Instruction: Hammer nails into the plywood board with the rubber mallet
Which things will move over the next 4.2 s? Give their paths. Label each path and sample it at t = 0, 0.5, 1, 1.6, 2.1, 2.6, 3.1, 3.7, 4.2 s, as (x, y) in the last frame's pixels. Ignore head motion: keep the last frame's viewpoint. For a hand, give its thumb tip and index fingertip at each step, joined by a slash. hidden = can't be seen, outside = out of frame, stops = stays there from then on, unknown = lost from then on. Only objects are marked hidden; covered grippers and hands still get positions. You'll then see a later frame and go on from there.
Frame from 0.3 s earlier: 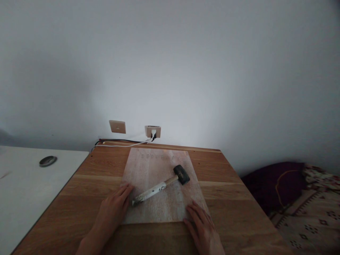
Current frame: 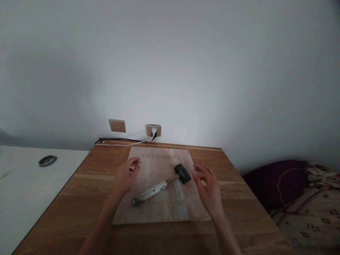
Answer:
left hand: (139, 163)/(141, 161) (147, 143)/(147, 146) (149, 148)/(147, 152) (148, 146)/(147, 149) (148, 145)/(146, 148) (151, 147)/(149, 151) (152, 147)/(150, 152) (150, 147)/(149, 151) (148, 148)/(148, 150)
right hand: (194, 173)/(193, 169) (186, 137)/(185, 138) (176, 147)/(175, 147) (176, 148)/(176, 148) (177, 148)/(176, 148) (176, 147)/(176, 147) (174, 149)/(174, 149) stops

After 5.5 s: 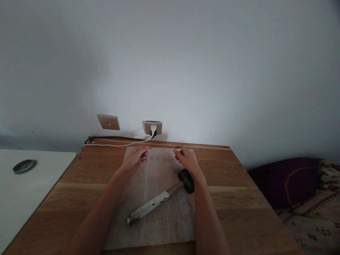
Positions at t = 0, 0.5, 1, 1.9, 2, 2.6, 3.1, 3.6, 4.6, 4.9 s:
bunch of small metal nails: (159, 158) (159, 158) (159, 158) (158, 158) (158, 158) (156, 157) (154, 156) (153, 156) (141, 156) (145, 158)
left hand: (150, 149)/(150, 150) (151, 158)/(153, 156) (151, 158)/(151, 159) (153, 157)/(151, 159) (153, 157)/(151, 158) (152, 155)/(151, 158) (151, 154)/(151, 156) (151, 155)/(151, 157) (144, 143)/(141, 148) (148, 145)/(146, 149)
right hand: (174, 150)/(173, 150) (170, 157)/(171, 157) (171, 155)/(170, 155) (167, 154)/(165, 157) (165, 154)/(164, 157) (164, 155)/(161, 155) (158, 155)/(157, 155) (159, 156)/(157, 157) (164, 149)/(159, 147) (165, 147)/(162, 145)

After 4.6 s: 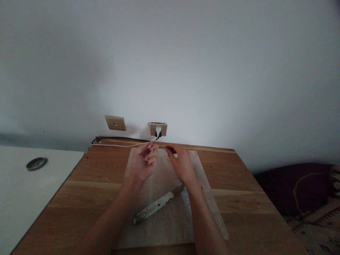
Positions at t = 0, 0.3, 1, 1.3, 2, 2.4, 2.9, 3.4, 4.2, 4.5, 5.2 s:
plywood board: (165, 194) (165, 194) (165, 194) (165, 194) (165, 194) (165, 194) (165, 194) (165, 194) (166, 194) (159, 200) (102, 205)
rubber mallet with white-wrapped handle: (171, 195) (171, 195) (171, 195) (171, 195) (171, 195) (171, 195) (171, 195) (171, 195) (171, 197) (161, 201) (91, 209)
bunch of small metal nails: (147, 157) (151, 159) (157, 162) (155, 159) (150, 160) (153, 166) (158, 175) (163, 186) (160, 183) (152, 186) (94, 196)
left hand: (149, 144)/(147, 149) (154, 146)/(152, 150) (158, 150)/(164, 148) (156, 147)/(156, 146) (156, 150)/(153, 155) (156, 157)/(155, 161) (165, 180)/(163, 184) (158, 192)/(160, 181) (120, 226)/(118, 207) (101, 230)/(103, 216) (14, 232)/(18, 230)
right hand: (169, 150)/(164, 148) (171, 148)/(167, 147) (161, 159)/(152, 156) (170, 154)/(162, 149) (193, 145)/(187, 142) (194, 147)/(186, 144) (188, 150)/(181, 146) (198, 158)/(188, 152) (208, 216)/(207, 200) (204, 224)/(202, 207) (145, 237)/(145, 217)

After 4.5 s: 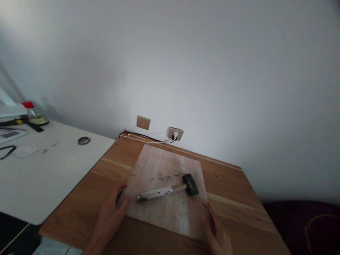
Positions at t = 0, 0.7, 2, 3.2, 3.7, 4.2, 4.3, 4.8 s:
plywood board: (168, 189) (125, 181) (167, 204) stops
rubber mallet with white-wrapped handle: (171, 189) (120, 180) (174, 206) (123, 173) (121, 173) (116, 167) (117, 170) (124, 173)
bunch of small metal nails: (165, 177) (121, 172) (167, 193) hidden hidden hidden (172, 192) (172, 192)
small metal nail: hidden hidden hidden (157, 186) (156, 180) (155, 175) (155, 172) (155, 164)
left hand: (128, 194)/(127, 187) (76, 178)/(74, 179) (151, 214)/(153, 206) (124, 181)/(118, 197) (122, 182)/(116, 190) (114, 180)/(112, 185) (107, 182)/(108, 181) (111, 185)/(111, 182)
right hand: (205, 217)/(204, 207) (156, 212)/(156, 199) (218, 227)/(217, 224) (158, 188)/(156, 188) (158, 184)/(153, 180) (157, 180)/(152, 179) (157, 175)/(152, 173) (156, 165)/(153, 165)

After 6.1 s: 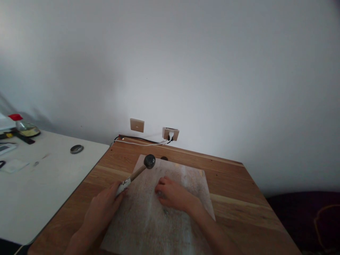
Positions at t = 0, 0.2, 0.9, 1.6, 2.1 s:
rubber mallet with white-wrapped handle: (133, 177) (133, 177) (131, 178) (140, 175) (142, 176)
small metal nail: (159, 193) (158, 189) (157, 166) (158, 170) hidden
left hand: (122, 191)/(123, 190) (122, 191)/(123, 191) (120, 193)/(121, 193) (130, 187)/(130, 186) (132, 187)/(132, 187)
right hand: (160, 196)/(156, 195) (161, 190)/(157, 193) (159, 168)/(156, 171) (159, 170)/(157, 170) (169, 183)/(167, 180)

